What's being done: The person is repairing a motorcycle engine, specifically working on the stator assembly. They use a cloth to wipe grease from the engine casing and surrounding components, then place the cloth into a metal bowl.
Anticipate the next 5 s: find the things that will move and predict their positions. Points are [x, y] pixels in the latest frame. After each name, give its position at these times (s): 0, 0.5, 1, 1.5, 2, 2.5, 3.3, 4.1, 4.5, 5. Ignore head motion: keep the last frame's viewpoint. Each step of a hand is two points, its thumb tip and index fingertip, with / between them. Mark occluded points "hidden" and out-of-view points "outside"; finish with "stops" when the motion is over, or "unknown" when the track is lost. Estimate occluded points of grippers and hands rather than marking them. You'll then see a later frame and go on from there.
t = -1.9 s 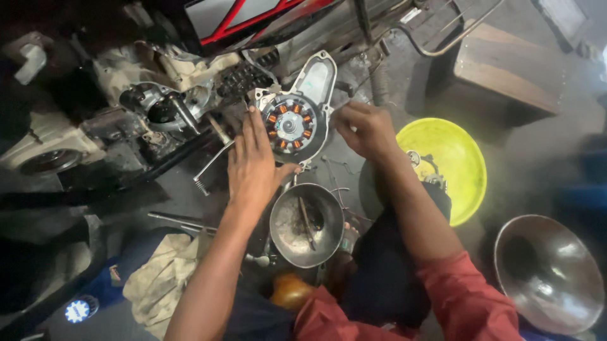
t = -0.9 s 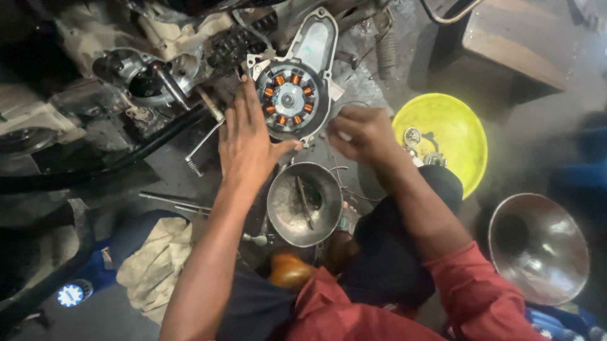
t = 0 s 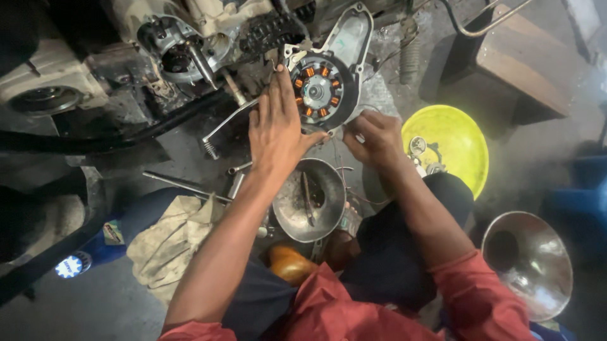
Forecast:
metal engine cover with copper stator coils: [321, 81] [337, 74] [338, 79] [341, 77] [337, 71] [336, 63] [342, 69] stops
small orange scraper blade: [355, 134] [370, 129] [362, 147] [352, 129] [344, 130] [347, 121] [353, 117] [355, 115] [360, 112] [360, 111]
left hand: [323, 140]/[275, 70] [343, 132]/[298, 63] [345, 138]/[297, 68] [324, 129]/[300, 61] [319, 123]/[298, 60] [321, 119]/[296, 55] [331, 118]/[305, 75] [339, 116]/[310, 76] stops
right hand: [344, 132]/[352, 133] [363, 127]/[367, 128] [357, 143]/[363, 143] [348, 130]/[360, 134] [337, 130]/[342, 127] [339, 120]/[337, 130] [347, 121]/[356, 127] [353, 119]/[361, 125] stops

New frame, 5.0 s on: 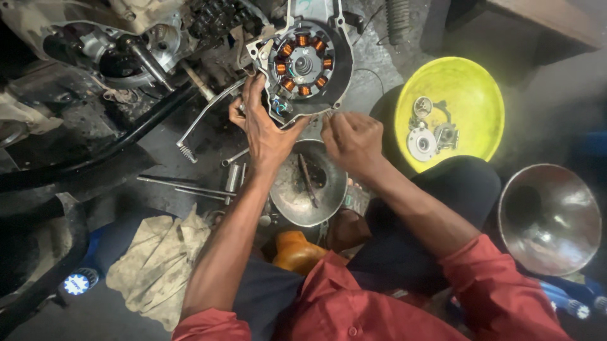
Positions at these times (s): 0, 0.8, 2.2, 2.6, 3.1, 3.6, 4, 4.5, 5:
small orange scraper blade: [329, 115] [332, 115] hidden hidden hidden [310, 126] [318, 132] stops
right hand: [324, 121]/[337, 131] [327, 118]/[340, 129] [311, 128]/[323, 133] [306, 129]/[318, 136] [306, 135]/[314, 135] [311, 131]/[322, 139] [313, 129]/[326, 138] [322, 130]/[328, 134] [317, 131]/[328, 141]

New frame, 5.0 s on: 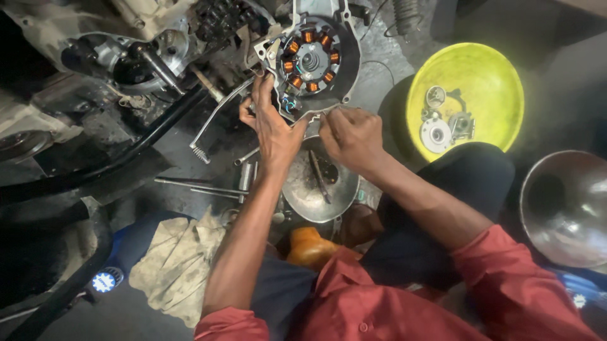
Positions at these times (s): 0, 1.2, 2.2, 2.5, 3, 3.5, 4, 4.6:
left hand: [314, 111]/[268, 77] [310, 108]/[271, 78] [299, 115]/[264, 79] [306, 114]/[266, 81] [307, 116]/[265, 81] [309, 113]/[264, 82] [306, 116]/[263, 83] [303, 116]/[261, 84]
right hand: [324, 119]/[335, 128] [315, 122]/[326, 127] [300, 136]/[306, 131] [313, 124]/[324, 125] [313, 126]/[324, 129] [315, 126]/[325, 128] [309, 129]/[320, 130] [307, 129]/[318, 130]

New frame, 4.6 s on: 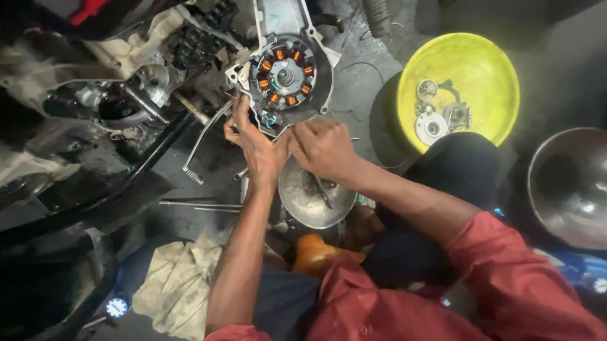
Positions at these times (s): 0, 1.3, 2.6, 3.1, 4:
right hand: [291, 136]/[302, 136] [300, 136]/[309, 136] [302, 134]/[313, 138] [302, 138]/[310, 138] [310, 134]/[318, 137]

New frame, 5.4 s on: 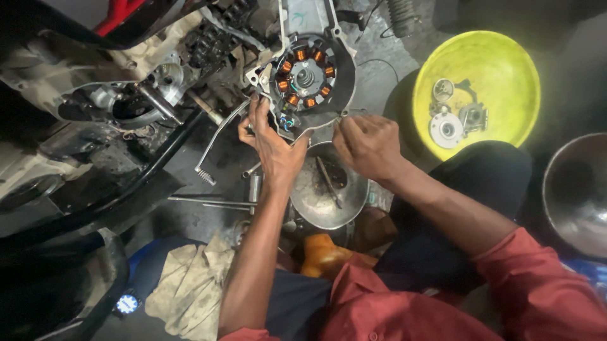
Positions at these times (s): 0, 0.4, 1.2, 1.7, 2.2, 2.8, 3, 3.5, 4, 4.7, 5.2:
small orange scraper blade: hidden hidden [331, 140] [364, 95] [370, 93] [365, 95] [363, 103] [378, 104] [361, 112] stops
left hand: [310, 125]/[264, 101] [311, 128]/[263, 101] [309, 127]/[262, 102] [311, 127]/[263, 103] [306, 127]/[259, 103] [306, 127]/[258, 103] [305, 127]/[256, 103] [299, 130]/[249, 99] [294, 132]/[246, 98] stops
right hand: [336, 129]/[347, 135] [334, 132]/[350, 140] [327, 146]/[336, 143] [367, 108]/[367, 94] [368, 97]/[370, 90] [368, 101]/[365, 95] [366, 108]/[362, 102] [374, 114]/[374, 102] [359, 116]/[360, 110] stops

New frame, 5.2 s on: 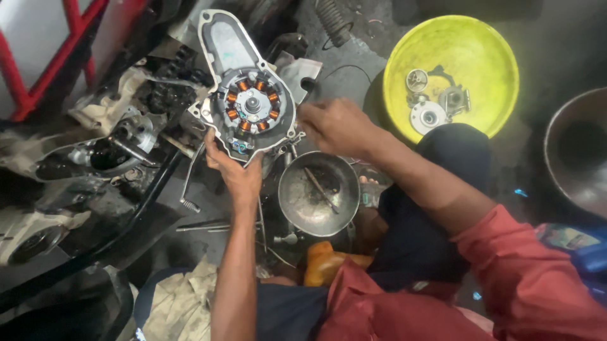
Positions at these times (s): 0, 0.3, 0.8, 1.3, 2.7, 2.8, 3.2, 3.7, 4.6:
metal engine cover with copper stator coils: [249, 96] [250, 96] [257, 94] [257, 94] stops
small orange scraper blade: [303, 124] [299, 165] [288, 160] [274, 155] [262, 161] [260, 165] [265, 165] [259, 171] [260, 168]
left hand: [262, 153]/[208, 131] [265, 151]/[210, 131] [273, 150]/[221, 129] [278, 148]/[219, 126] [275, 151]/[221, 129] [274, 153]/[221, 128] [276, 154]/[221, 130] stops
right hand: [302, 127]/[303, 118] [310, 176]/[309, 170] [297, 185]/[286, 177] [280, 160]/[281, 156] [273, 161]/[270, 158] [268, 167]/[262, 165] [275, 164]/[268, 162] [266, 173]/[262, 170] [270, 169]/[264, 165]

